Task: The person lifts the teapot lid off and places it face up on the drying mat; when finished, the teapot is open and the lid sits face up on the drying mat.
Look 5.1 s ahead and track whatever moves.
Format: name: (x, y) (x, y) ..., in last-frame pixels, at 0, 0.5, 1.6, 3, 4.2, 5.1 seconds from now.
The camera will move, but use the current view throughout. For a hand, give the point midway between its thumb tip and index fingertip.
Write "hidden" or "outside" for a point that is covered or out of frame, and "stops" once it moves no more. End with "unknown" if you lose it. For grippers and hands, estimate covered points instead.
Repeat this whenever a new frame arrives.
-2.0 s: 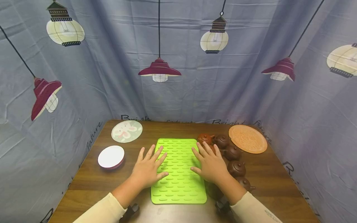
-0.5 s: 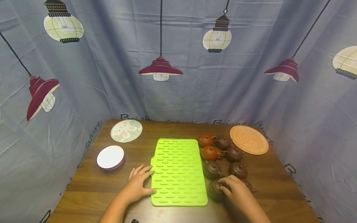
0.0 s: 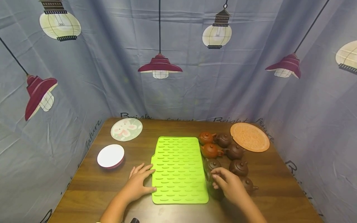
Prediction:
dark olive-brown teapot lid: (211, 178) (204, 172) (177, 178) (163, 185) stops
right hand: (215, 176) (210, 173) (180, 178) (170, 185) (219, 175) (253, 182)

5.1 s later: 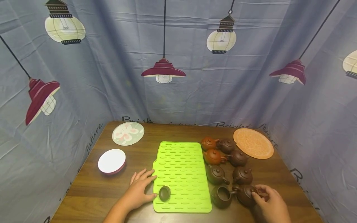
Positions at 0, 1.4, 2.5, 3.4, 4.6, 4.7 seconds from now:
wide brown teapot lid: (250, 192) (250, 192) (247, 183) (226, 181) (192, 181) (190, 182)
right hand: (257, 190) (255, 190) (254, 187) (229, 180) (194, 183) (193, 184)

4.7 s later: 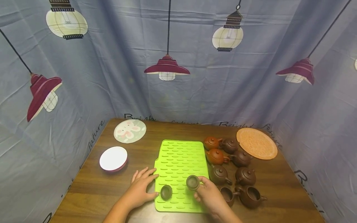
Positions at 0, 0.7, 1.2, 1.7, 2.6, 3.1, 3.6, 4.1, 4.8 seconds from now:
wide brown teapot lid: (192, 182) (190, 190) (190, 192) stops
right hand: (195, 185) (197, 191) (197, 192) (203, 190) (224, 166) (223, 171) (224, 172) (224, 171) (225, 165)

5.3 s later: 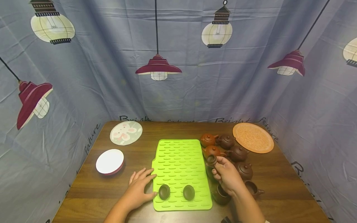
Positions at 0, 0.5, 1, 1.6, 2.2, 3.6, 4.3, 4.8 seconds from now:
small dark brown teapot lid: (211, 161) (201, 162) (181, 164) (168, 169) (165, 173) stops
right hand: (216, 161) (204, 162) (186, 165) (170, 170) (169, 174) (184, 168) (222, 157) (241, 162)

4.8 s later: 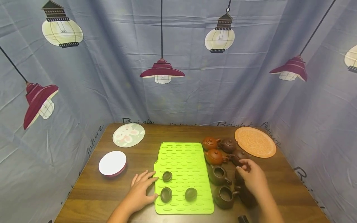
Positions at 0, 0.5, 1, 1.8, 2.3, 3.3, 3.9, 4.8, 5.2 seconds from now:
small brown teapot lid: (246, 172) (246, 172) (246, 172) (247, 171) (246, 167) (222, 164) (203, 164) (187, 173) (186, 174)
right hand: (243, 165) (250, 172) (252, 171) (255, 169) (254, 167) (225, 164) (205, 165) (193, 173) (192, 175)

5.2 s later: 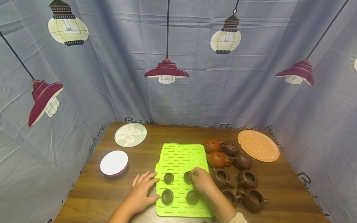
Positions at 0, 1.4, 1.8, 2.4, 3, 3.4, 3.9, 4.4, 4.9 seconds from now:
right hand: (194, 177) (201, 171) (209, 162) (222, 153) (222, 156) (222, 156) (223, 153) (225, 152) (219, 152)

